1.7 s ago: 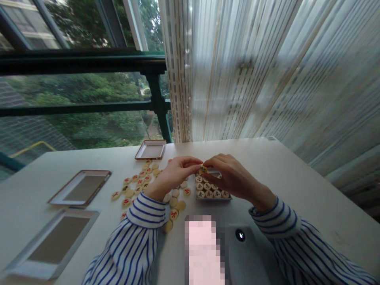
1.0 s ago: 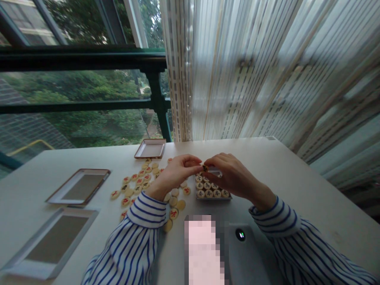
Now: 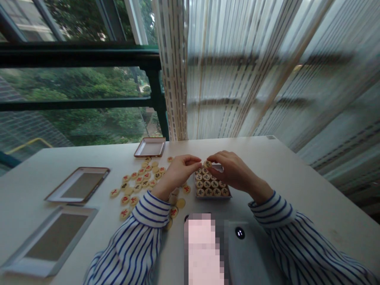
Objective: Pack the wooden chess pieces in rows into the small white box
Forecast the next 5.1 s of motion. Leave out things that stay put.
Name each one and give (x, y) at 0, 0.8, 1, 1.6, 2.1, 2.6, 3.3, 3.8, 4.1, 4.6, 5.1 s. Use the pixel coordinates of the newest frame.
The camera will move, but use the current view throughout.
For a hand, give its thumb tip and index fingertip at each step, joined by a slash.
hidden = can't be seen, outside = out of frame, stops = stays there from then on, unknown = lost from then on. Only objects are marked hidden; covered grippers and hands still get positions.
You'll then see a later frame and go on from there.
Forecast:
round wooden chess piece with black character: (207, 165) (214, 168) (214, 169) stops
left hand: (203, 165)/(203, 162) (196, 168)/(197, 165) stops
right hand: (209, 169)/(207, 162) (213, 169)/(216, 169) (213, 170)/(215, 169) (213, 170)/(215, 171) (212, 170)/(217, 173) (213, 171)/(216, 173) stops

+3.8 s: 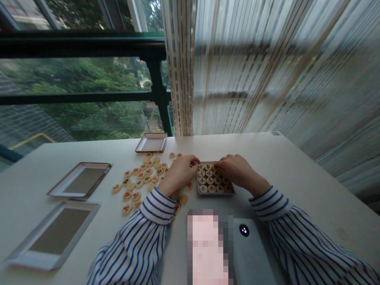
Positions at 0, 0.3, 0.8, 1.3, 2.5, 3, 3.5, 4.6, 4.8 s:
left hand: (198, 165)/(200, 163) (198, 165)/(200, 164) (198, 165)/(200, 163) (198, 165)/(199, 162) (180, 146)/(180, 143) (166, 140)/(165, 140) (153, 138)/(151, 135) (138, 152)/(138, 151) (139, 157)/(141, 156)
right hand: (219, 168)/(219, 169) (219, 168)/(219, 170) (218, 168)/(218, 169) (219, 166)/(220, 168) (219, 146)/(213, 145) (211, 150)/(206, 144) (209, 152)/(203, 142) (202, 158)/(195, 152) (200, 159)/(194, 154)

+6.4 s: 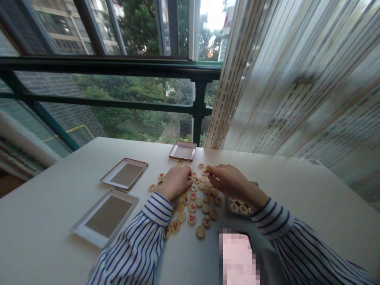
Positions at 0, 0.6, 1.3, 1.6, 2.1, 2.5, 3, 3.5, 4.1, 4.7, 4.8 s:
round wooden chess piece with black character: hidden (191, 171) (212, 172) (235, 179) (256, 182) (254, 183) (252, 181) stops
left hand: (191, 179)/(189, 177) (193, 173)/(192, 169) (212, 177)/(212, 169) (236, 182)/(235, 173) (258, 186)/(257, 177) (254, 183)/(249, 179) (252, 180)/(246, 177) (254, 181)/(251, 181) (253, 181)/(249, 179) (254, 183)/(251, 183) (252, 182)/(250, 183)
right hand: (210, 175)/(208, 176) (217, 175)/(212, 171) (249, 177)/(241, 172) (257, 183)/(250, 181) (264, 183)/(255, 181) (260, 185)/(254, 184) (258, 185)/(251, 181) stops

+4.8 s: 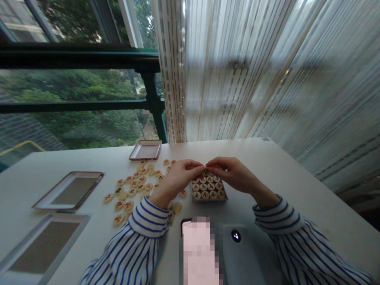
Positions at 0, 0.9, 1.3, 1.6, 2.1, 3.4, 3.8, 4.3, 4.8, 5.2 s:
round wooden chess piece with black character: (205, 169) (205, 168) (211, 165) (214, 167) (216, 170) stops
left hand: (206, 168)/(206, 169) (205, 166)/(206, 167) (198, 166)/(198, 163) (193, 166)/(193, 163) (192, 167)/(191, 164) stops
right hand: (209, 170)/(205, 170) (207, 173)/(203, 167) (212, 169)/(209, 164) (215, 169)/(213, 167) (217, 172)/(215, 169) (217, 174)/(215, 170) (217, 172)/(216, 171) stops

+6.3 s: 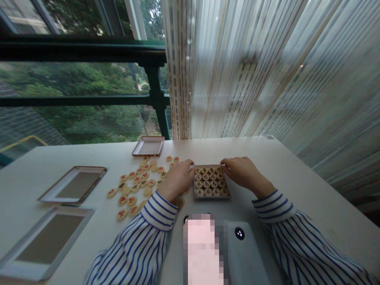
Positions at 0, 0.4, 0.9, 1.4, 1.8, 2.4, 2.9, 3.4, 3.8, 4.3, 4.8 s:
left hand: (195, 167)/(194, 164) (193, 168)/(195, 166) (195, 169)/(196, 169) (194, 166)/(195, 163) (181, 151)/(182, 148) (158, 183)/(161, 178) (148, 189)/(150, 185) (139, 190)/(141, 186) (138, 194)/(140, 188) (161, 202)/(162, 195) (174, 219)/(176, 206)
right hand: (224, 166)/(223, 166) (223, 168)/(224, 170) (223, 168)/(224, 171) (225, 164)/(223, 162) (226, 159)/(222, 157) (226, 183)/(220, 177) (229, 186)/(225, 179) (228, 189)/(225, 184) (232, 191)/(228, 185) (223, 189)/(219, 184) (209, 199)/(205, 196)

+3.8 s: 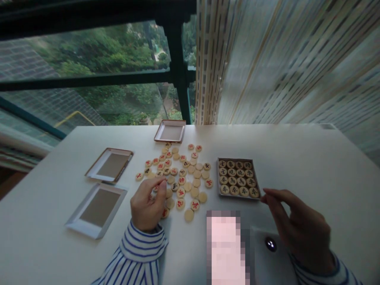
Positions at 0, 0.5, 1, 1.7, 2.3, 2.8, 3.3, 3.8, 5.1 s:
round wooden chess piece with red character: (195, 205) (195, 205) (195, 205) (195, 206) (195, 204) (195, 204) (196, 201) (209, 196) (244, 178)
left hand: (162, 185)/(164, 180) (185, 199)/(186, 191) (197, 213)/(199, 201) (197, 210)/(199, 200) (196, 208)/(198, 197) (196, 206)/(198, 198) (196, 203)/(197, 195) (209, 201)/(211, 190) (249, 186)/(251, 178)
right hand: (269, 201)/(264, 193) (257, 196)/(251, 187) (238, 205)/(232, 199) (232, 209)/(227, 204) (231, 210)/(225, 207) (231, 212)/(225, 206) (233, 209)/(227, 203) (244, 201)/(237, 197) (262, 183)/(256, 179)

